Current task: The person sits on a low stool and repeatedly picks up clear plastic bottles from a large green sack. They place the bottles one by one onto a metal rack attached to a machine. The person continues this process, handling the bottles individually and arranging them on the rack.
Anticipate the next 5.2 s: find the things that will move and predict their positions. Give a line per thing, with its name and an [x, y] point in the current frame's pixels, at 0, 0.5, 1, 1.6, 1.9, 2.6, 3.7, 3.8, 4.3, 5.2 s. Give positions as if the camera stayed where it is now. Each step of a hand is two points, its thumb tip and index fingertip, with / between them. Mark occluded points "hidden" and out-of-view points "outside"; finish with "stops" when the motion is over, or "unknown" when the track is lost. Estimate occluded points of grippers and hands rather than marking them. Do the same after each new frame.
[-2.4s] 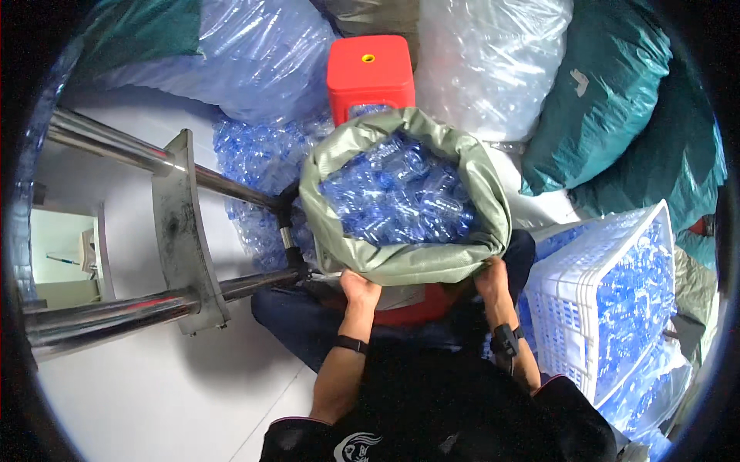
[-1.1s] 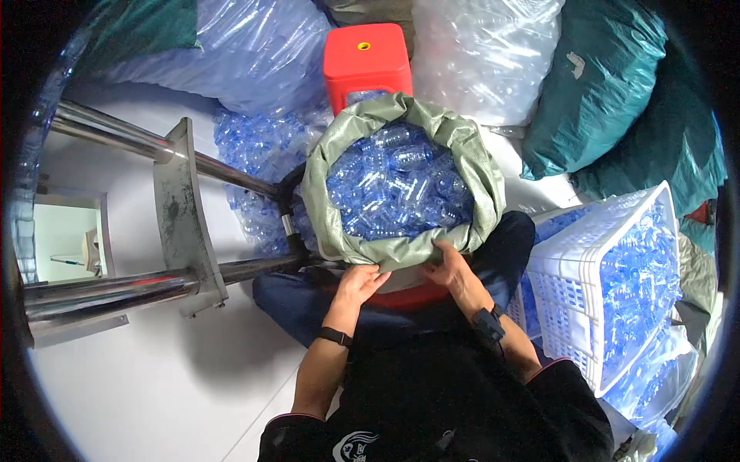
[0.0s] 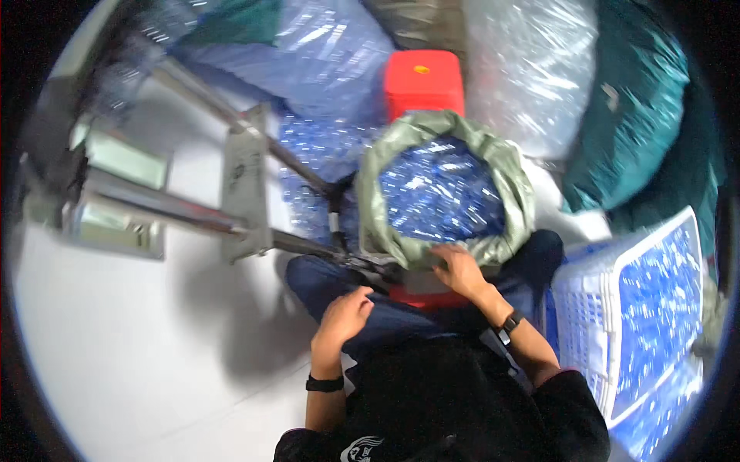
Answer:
clear plastic bottle: hidden hidden hidden hidden hidden hidden outside outside outside [287, 2]
left hand: [371, 304]/[369, 291] [288, 286]/[263, 241] outside [210, 32]/[191, 28] [293, 40]/[255, 16] [410, 192]/[409, 175] outside [278, 3]/outside outside [314, 37]/[290, 34]
right hand: [437, 267]/[433, 252] [436, 264]/[433, 244] [458, 277]/[452, 252] [460, 254]/[458, 231] [484, 227]/[475, 206] [444, 207]/[472, 182] [417, 212]/[444, 181] [416, 214]/[443, 181] [416, 195]/[444, 165] [439, 179]/[452, 148]

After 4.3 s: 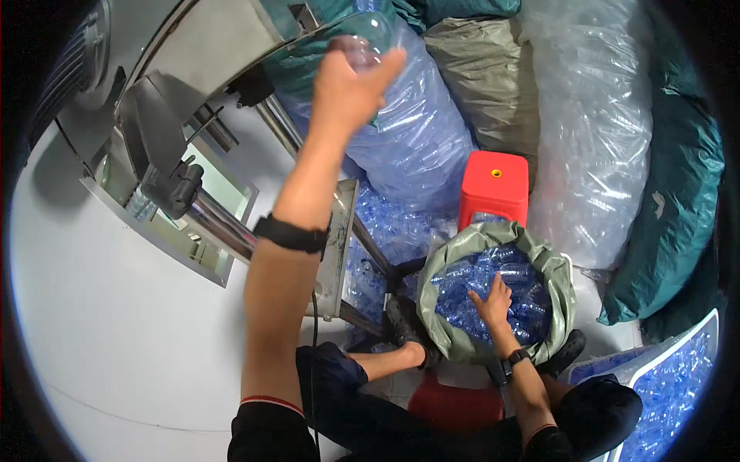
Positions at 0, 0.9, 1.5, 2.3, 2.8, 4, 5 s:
clear plastic bottle: [361, 46] [406, 107] hidden hidden hidden hidden hidden
clear plastic bottle: hidden hidden [474, 263] [239, 115] [239, 115] hidden hidden
clear plastic bottle: hidden hidden hidden hidden [461, 312] [271, 98] hidden
clear plastic bottle: hidden hidden hidden hidden hidden [446, 187] [261, 101]
left hand: [408, 63]/[371, 55] [425, 151]/[402, 137] [469, 286]/[454, 242] [405, 229]/[391, 199] [449, 317]/[469, 284] [451, 223]/[431, 184] [450, 256]/[442, 209]
right hand: [470, 295]/[501, 271] [494, 285]/[511, 257] [493, 266]/[470, 257] [481, 301]/[507, 284] [484, 283]/[459, 298] [453, 313]/[463, 288] [466, 301]/[469, 293]

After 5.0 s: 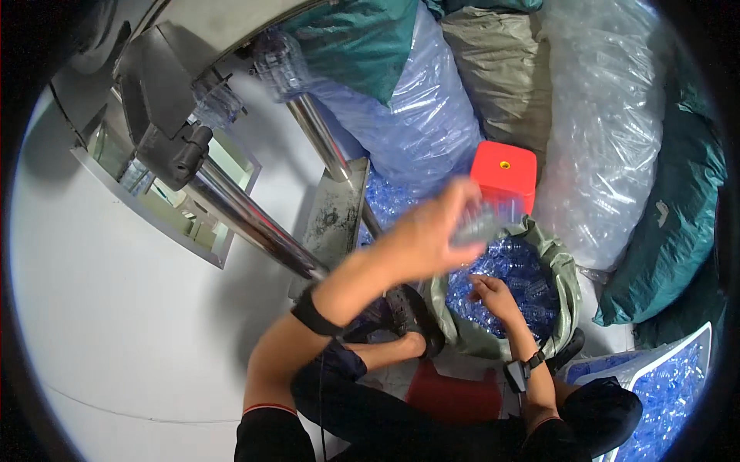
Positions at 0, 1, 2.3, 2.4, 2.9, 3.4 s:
clear plastic bottle: [483, 222] [277, 66] hidden hidden hidden hidden
clear plastic bottle: hidden hidden [447, 360] [447, 355] [422, 12] [319, 48]
clear plastic bottle: hidden hidden [478, 333] [472, 327] [466, 56] [467, 91]
left hand: [474, 245]/[469, 195] [458, 285]/[452, 263] [428, 362]/[448, 342] [430, 360]/[456, 339] [467, 92]/[450, 42] [487, 141]/[451, 102]
right hand: [473, 292]/[476, 284] [466, 332]/[481, 308] [472, 319]/[465, 318] [471, 308]/[456, 326] [492, 314]/[507, 295] [507, 298]/[512, 293]

